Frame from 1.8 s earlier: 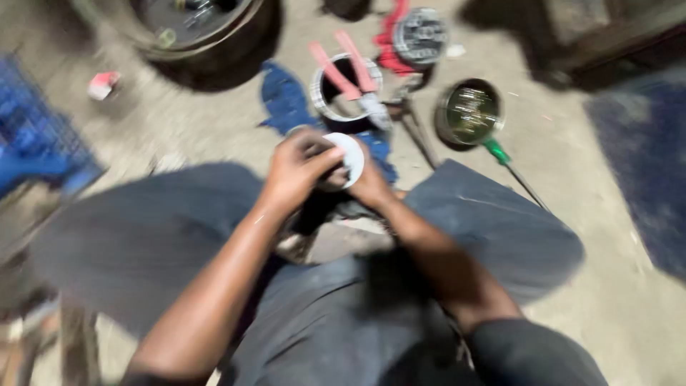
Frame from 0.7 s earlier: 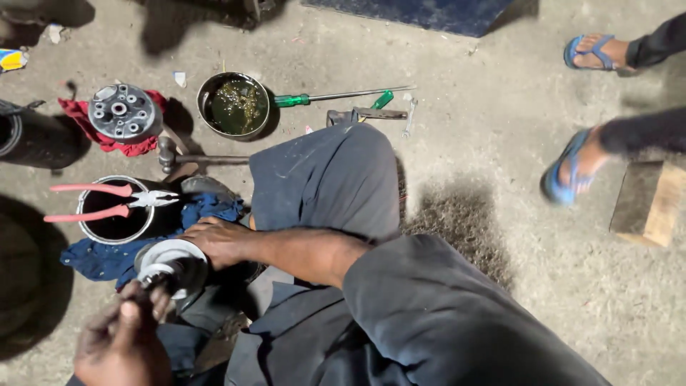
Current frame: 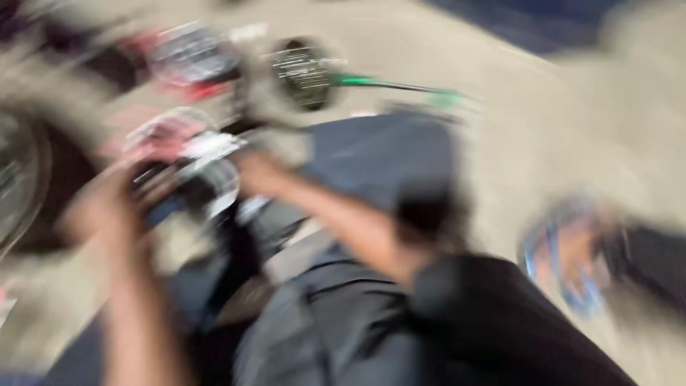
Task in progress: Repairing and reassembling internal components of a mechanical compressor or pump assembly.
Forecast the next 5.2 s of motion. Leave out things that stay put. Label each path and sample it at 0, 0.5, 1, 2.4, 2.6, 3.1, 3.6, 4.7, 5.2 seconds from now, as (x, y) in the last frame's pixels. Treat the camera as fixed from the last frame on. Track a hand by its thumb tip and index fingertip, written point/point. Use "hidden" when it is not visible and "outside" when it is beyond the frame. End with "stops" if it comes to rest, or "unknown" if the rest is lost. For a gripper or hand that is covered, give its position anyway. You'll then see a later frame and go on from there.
metal drive assembly with pinion gear and shaft: (202, 188) (187, 231) (186, 228) (176, 231) (176, 231) (178, 231) (181, 230) (172, 244) (174, 243)
small metal retaining ring: hidden (241, 135) (241, 138) (242, 134) (239, 133) (241, 135) (239, 136) (146, 203) (149, 197)
left hand: (117, 176)/(131, 168) (135, 185)/(150, 188) (134, 185)/(158, 182) (158, 196)/(146, 193) (159, 198)/(144, 190) (164, 198)/(138, 188) (162, 196)/(153, 192) (155, 208)/(130, 196) (149, 205)/(141, 193)
right hand: (238, 196)/(235, 183) (249, 143)/(249, 128) (242, 145)/(239, 133) (248, 138)/(244, 126) (247, 138)/(244, 127) (248, 140)/(243, 131) (245, 140)/(240, 131) (140, 199)/(142, 195) (140, 190)/(143, 190)

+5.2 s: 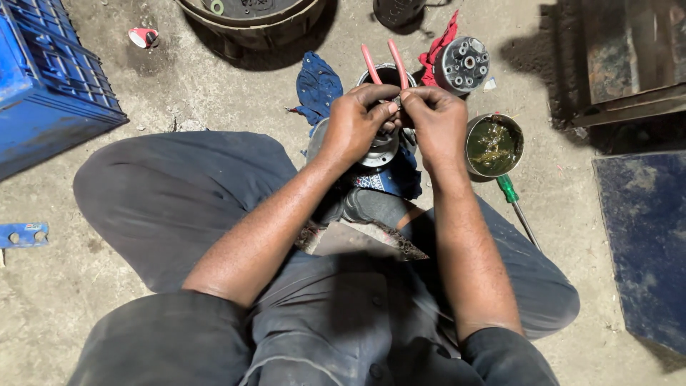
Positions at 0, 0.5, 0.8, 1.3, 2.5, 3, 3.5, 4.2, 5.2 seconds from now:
pink-handled pliers: (389, 75) (389, 75) (389, 75) (402, 105) (397, 164) (308, 116) (337, 108) (336, 98) (336, 99)
ball-peen hammer: (437, 124) (437, 124) (437, 124) (437, 124) (437, 124) (445, 143) (483, 95) (430, 90) (427, 90)
left hand: (394, 105)/(398, 93) (392, 109)/(393, 89) (366, 84)/(364, 59) (386, 98)/(406, 82) (372, 223)/(367, 184) (271, 169)/(298, 125) (303, 141)/(312, 105) (310, 130)/(314, 98) (307, 136)/(313, 95)
right hand: (405, 93)/(402, 94) (417, 92)/(409, 96) (451, 127)/(449, 126) (433, 160)/(450, 147) (380, 163)/(384, 142) (432, 152)/(452, 138) (467, 107)/(481, 90) (416, 85)/(410, 76) (415, 87)/(409, 79)

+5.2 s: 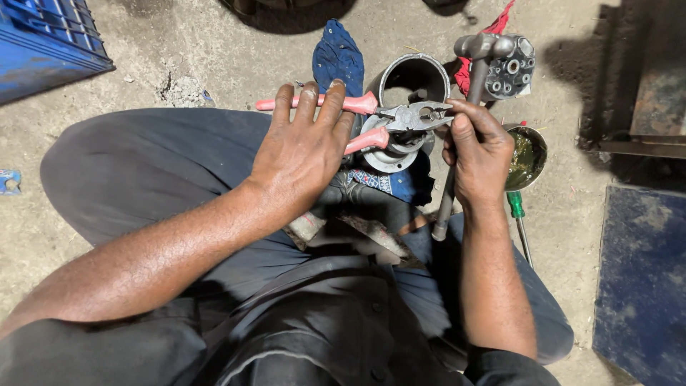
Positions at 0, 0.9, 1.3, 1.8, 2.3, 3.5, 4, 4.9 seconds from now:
ball-peen hammer: (465, 120) (461, 126) (459, 142) (491, 168) (494, 180) (530, 174) (494, 165) (506, 170)
left hand: (325, 147)/(343, 103) (340, 142)/(346, 100) (340, 147)/(348, 105) (334, 146)/(347, 99) (340, 144)/(351, 98) stops
right hand: (457, 117)/(449, 104) (450, 113)/(444, 101) (449, 117)/(452, 99) (490, 169)/(503, 121) (510, 175)/(541, 122) (524, 170)/(542, 120) (494, 167)/(504, 116) (501, 161)/(517, 130)

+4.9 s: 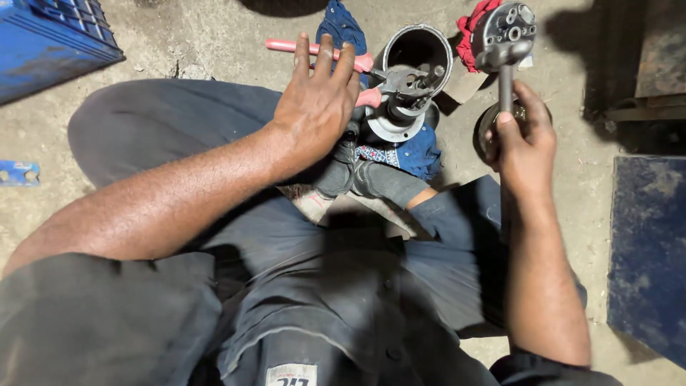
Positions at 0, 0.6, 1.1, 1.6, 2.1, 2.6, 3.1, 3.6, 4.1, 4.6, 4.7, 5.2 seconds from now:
pink-handled pliers: (364, 79) (360, 66) (377, 37) (567, 61) (473, 159) (470, 161) (474, 157) (425, 156) (418, 157) (433, 162) (440, 160) (445, 160)
ball-peen hammer: (506, 120) (455, 107) stops
metal drive assembly with pinion gear and shaft: (399, 113) (399, 113) (399, 113) (399, 113) (399, 113) (399, 113) (400, 112) (392, 128) (406, 123) (399, 121) stops
left hand: (343, 103)/(347, 69) (334, 95)/(350, 51) (341, 81)/(369, 28) unknown
right hand: (501, 115)/(515, 83) (450, 116)/(469, 84) (479, 69)/(490, 53) (573, 44)/(558, 32) (464, 164)/(464, 144) (459, 164)/(461, 147) (462, 157)/(467, 139) (419, 153)/(416, 142) (412, 153)/(409, 142) (425, 158)/(426, 145) (431, 158)/(434, 144) (438, 156)/(441, 141)

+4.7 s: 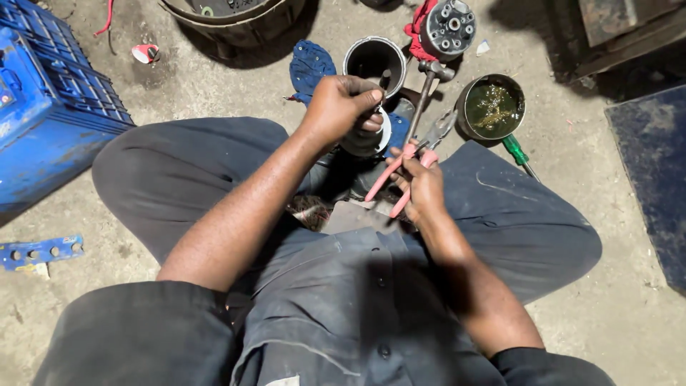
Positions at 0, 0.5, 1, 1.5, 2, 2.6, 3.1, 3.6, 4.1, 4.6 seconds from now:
pink-handled pliers: (417, 157) (420, 154) (432, 140) (285, 88) (294, 95) (300, 106) (299, 111) (296, 109) (305, 109) (308, 112)
metal drive assembly with pinion gear and shaft: (367, 132) (364, 132) (351, 121) (351, 121) (350, 120) (349, 127) (351, 127) (351, 122) stops
small metal retaining ring: hidden hidden (367, 99) (367, 99) (370, 99) (371, 114) (371, 114) (372, 111) hidden hidden
left hand: (378, 93)/(381, 93) (379, 91)/(380, 93) (372, 140)/(356, 109) (294, 153)/(306, 113) (306, 145)/(316, 126) (289, 158)/(300, 112) (282, 161)/(299, 112) (277, 158)/(295, 108) stops
right hand: (407, 157)/(408, 143) (411, 153)/(413, 138) (418, 144)/(425, 120) (393, 89)/(387, 77) (368, 113)/(367, 85) (369, 125)/(371, 108) (368, 123)/(370, 106) (370, 124)/(372, 96) (371, 122)/(375, 92) (382, 115)/(385, 86)

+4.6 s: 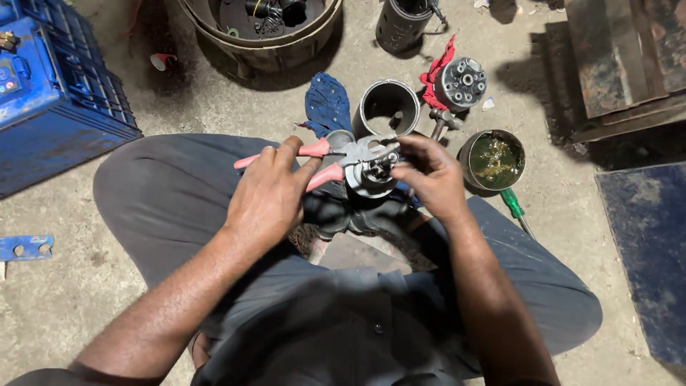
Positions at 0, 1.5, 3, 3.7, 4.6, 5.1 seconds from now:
pink-handled pliers: (327, 161) (331, 168) (333, 170) (335, 172) (320, 163) (324, 168)
ball-peen hammer: (434, 137) (440, 149) (426, 145) (411, 145) (416, 147) (422, 147)
left hand: (291, 199)/(317, 156) (308, 193)/(316, 163) (310, 198)/(320, 157) (311, 200)/(323, 161) (295, 193)/(306, 154) (299, 194)/(308, 156)
right hand: (399, 168)/(404, 140) (425, 162)/(430, 140) (407, 158)/(403, 148) (406, 157)/(395, 149) (392, 155)/(391, 154) (404, 155)/(398, 147)

